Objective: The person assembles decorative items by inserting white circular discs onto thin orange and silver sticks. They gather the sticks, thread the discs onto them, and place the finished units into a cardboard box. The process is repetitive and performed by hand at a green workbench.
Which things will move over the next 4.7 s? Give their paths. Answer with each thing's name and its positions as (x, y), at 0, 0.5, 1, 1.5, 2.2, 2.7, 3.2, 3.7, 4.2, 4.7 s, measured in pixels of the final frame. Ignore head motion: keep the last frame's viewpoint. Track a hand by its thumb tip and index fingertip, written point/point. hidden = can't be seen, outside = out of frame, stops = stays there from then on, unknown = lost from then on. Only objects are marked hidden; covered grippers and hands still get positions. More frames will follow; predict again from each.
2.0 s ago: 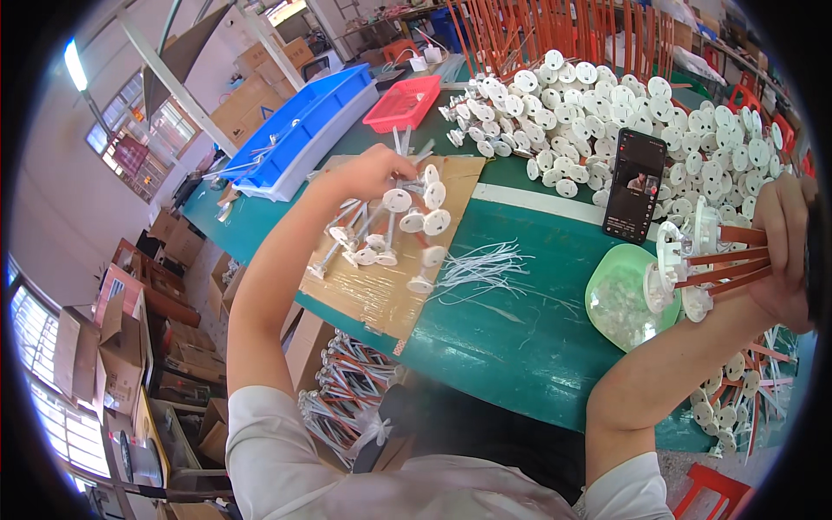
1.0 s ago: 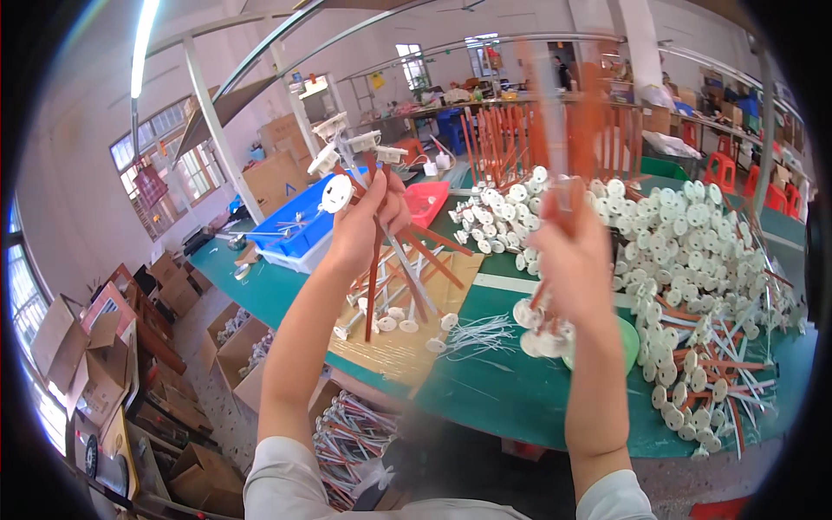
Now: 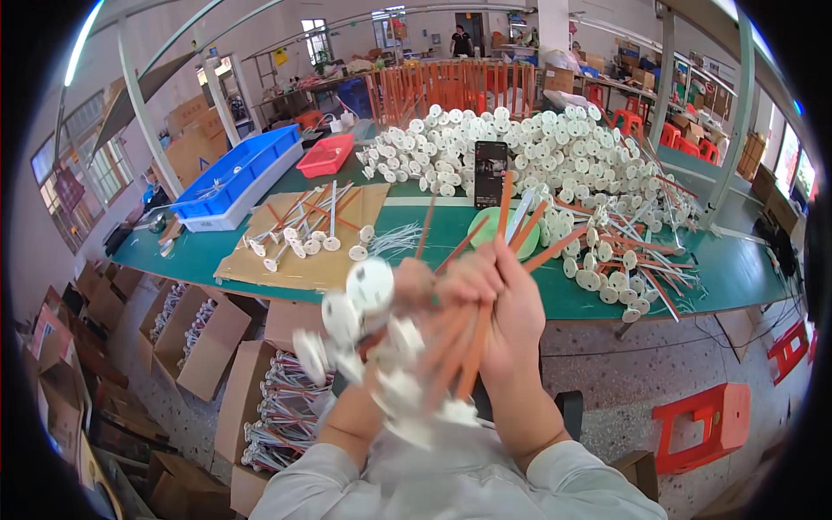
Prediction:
bundle of orange and silver sticks with white discs: (449, 325) (486, 342) (480, 286) (435, 213) (415, 203) (421, 202) (423, 213) (426, 208) (509, 305) (503, 339)
left hand: (423, 312)/(414, 300) (498, 388)/(492, 384) (487, 342)/(490, 338) (385, 236)/(388, 223) (428, 174)/(416, 155) (428, 141)/(417, 139) (448, 126)/(429, 116) (444, 188)/(431, 163) (492, 395)/(491, 377) (492, 374)/(505, 381)
right hand: (495, 238)/(499, 266) (508, 308)/(471, 313) (466, 264)/(452, 268) (415, 199)/(415, 200) (417, 232)/(415, 199) (413, 226)/(444, 180) (394, 191)/(414, 153) (408, 222)/(416, 209) (463, 315)/(476, 323) (481, 332)/(480, 340)

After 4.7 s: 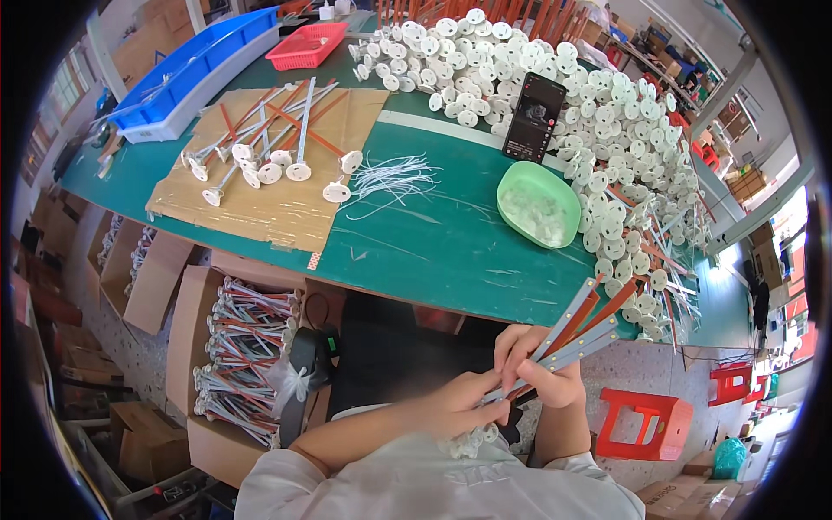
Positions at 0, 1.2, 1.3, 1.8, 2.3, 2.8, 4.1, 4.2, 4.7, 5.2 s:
bundle of orange and silver sticks with white discs: (533, 364) (334, 286) (333, 287) (424, 314) (491, 338) (514, 346) (490, 338) (485, 332) (510, 338) (500, 327)
white twist tie: hidden (416, 183) (416, 182) (484, 310) (506, 374) (478, 384) (494, 371) (493, 357) (493, 366) (489, 366)
left hand: (508, 400)/(514, 399) (325, 301)/(363, 320) (326, 301)/(363, 321) (406, 336)/(439, 298) (481, 359)/(505, 349) (505, 379)/(508, 382) (484, 354)/(495, 359) (482, 347)/(490, 357) (491, 357)/(490, 348) (481, 351)/(486, 349)
right hand: (518, 365)/(510, 370) (423, 184)/(427, 183) (425, 183)/(429, 182) (492, 300)/(488, 304) (517, 388)/(524, 387) (492, 404)/(495, 385) (500, 359)/(501, 358) (502, 356)/(508, 352) (486, 381)/(495, 378) (494, 371)/(500, 361)

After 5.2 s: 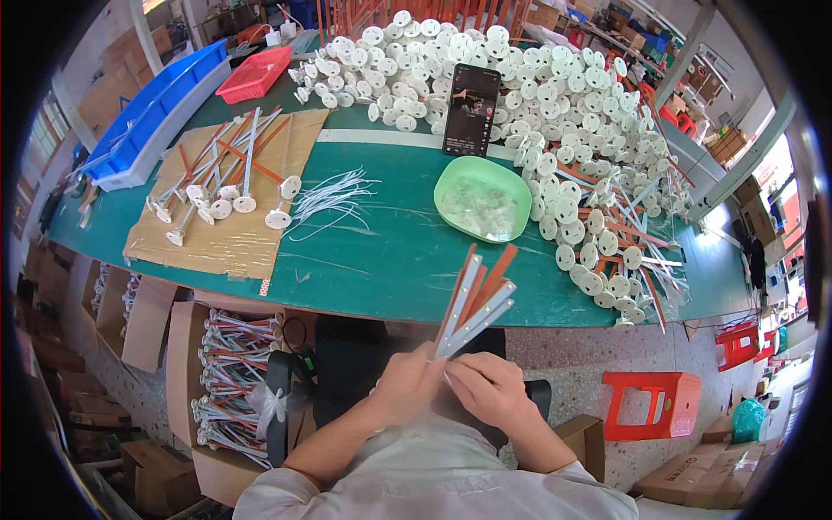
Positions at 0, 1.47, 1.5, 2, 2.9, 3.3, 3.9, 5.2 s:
bundle of orange and silver sticks with white discs: (455, 331) (461, 347) (461, 346) (463, 346) (464, 359) (470, 362) (456, 352) (458, 355)
left hand: (438, 358)/(446, 355) (442, 372)/(442, 363) (442, 372)/(443, 363) (444, 372)/(439, 357) (449, 375)/(450, 362) (446, 380)/(447, 366) (438, 371)/(438, 358) (444, 373)/(444, 359)

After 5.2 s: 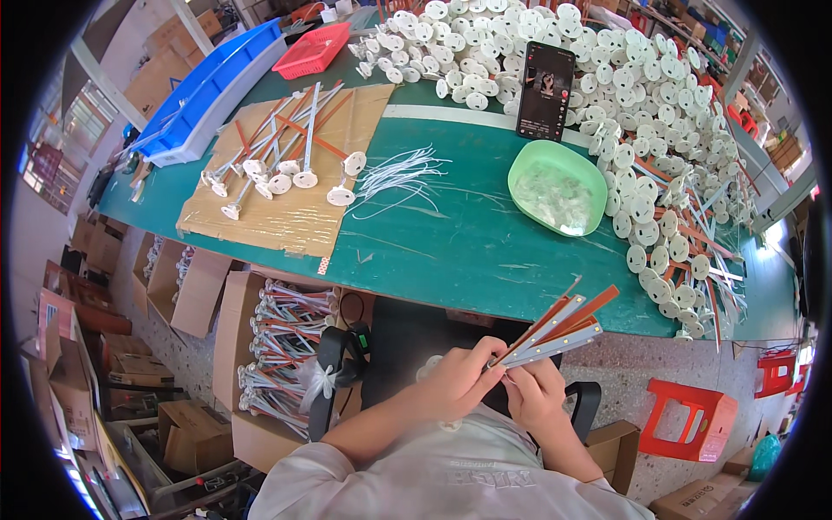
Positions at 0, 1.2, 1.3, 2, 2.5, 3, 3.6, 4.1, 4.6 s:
bundle of orange and silver sticks with white discs: (517, 351) (514, 398) (515, 378) (171, 341) (236, 374) (248, 440) (243, 381) (265, 358) (282, 358)
left hand: (501, 368)/(503, 353) (491, 411)/(516, 384) (492, 398)/(528, 361) (139, 327)/(153, 318) (220, 370)/(230, 369) (231, 429)/(240, 433) (245, 374)/(247, 377) (276, 362)/(276, 363) (293, 362)/(294, 364)
right hand: (502, 378)/(507, 365) (487, 402)/(482, 411) (488, 374)/(497, 375) (350, 260)/(363, 260) (370, 260)/(375, 258) (370, 261)/(377, 259) (376, 258)/(388, 254) (387, 259)/(405, 253) (384, 265)/(403, 257)

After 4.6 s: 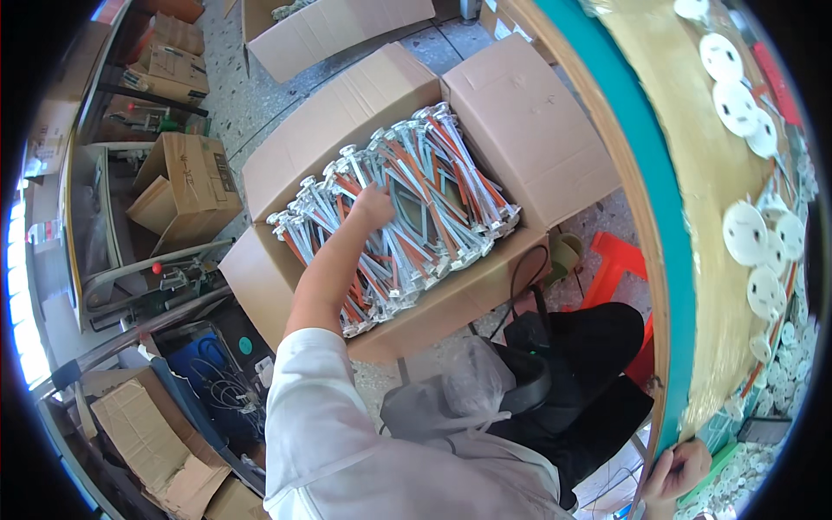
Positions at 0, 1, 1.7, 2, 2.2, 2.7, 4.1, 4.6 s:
bundle of orange and silver sticks with white discs: (774, 253) (774, 253) (774, 253) (760, 245) (769, 233) hidden hidden hidden
left hand: (381, 215)/(379, 216) (407, 202)/(405, 185) (773, 300)/(769, 232) (759, 249)/(768, 199) (767, 236)/(774, 194) unknown

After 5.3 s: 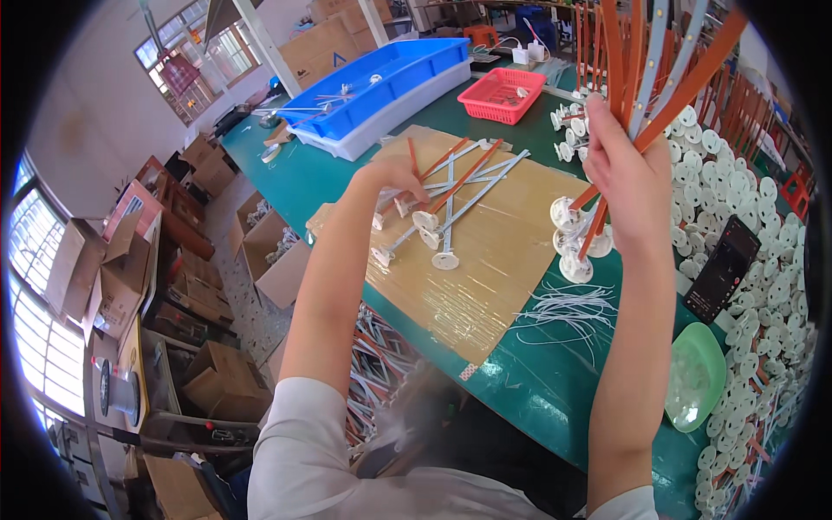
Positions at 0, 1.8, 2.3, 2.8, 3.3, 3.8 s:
bundle of orange and silver sticks with white discs: (621, 149) (643, 150) (605, 141) (580, 183) (604, 185) outside
left hand: (424, 206)/(408, 192) (442, 152)/(437, 150) (585, 200)/(580, 168) (590, 209)/(584, 167) (623, 186)/(622, 156) (593, 512)/(603, 495)
right hand: (592, 97)/(595, 147) (569, 106)/(589, 126) (583, 113)/(589, 125) (561, 144)/(578, 130) (576, 146)/(587, 143) outside/(603, 492)

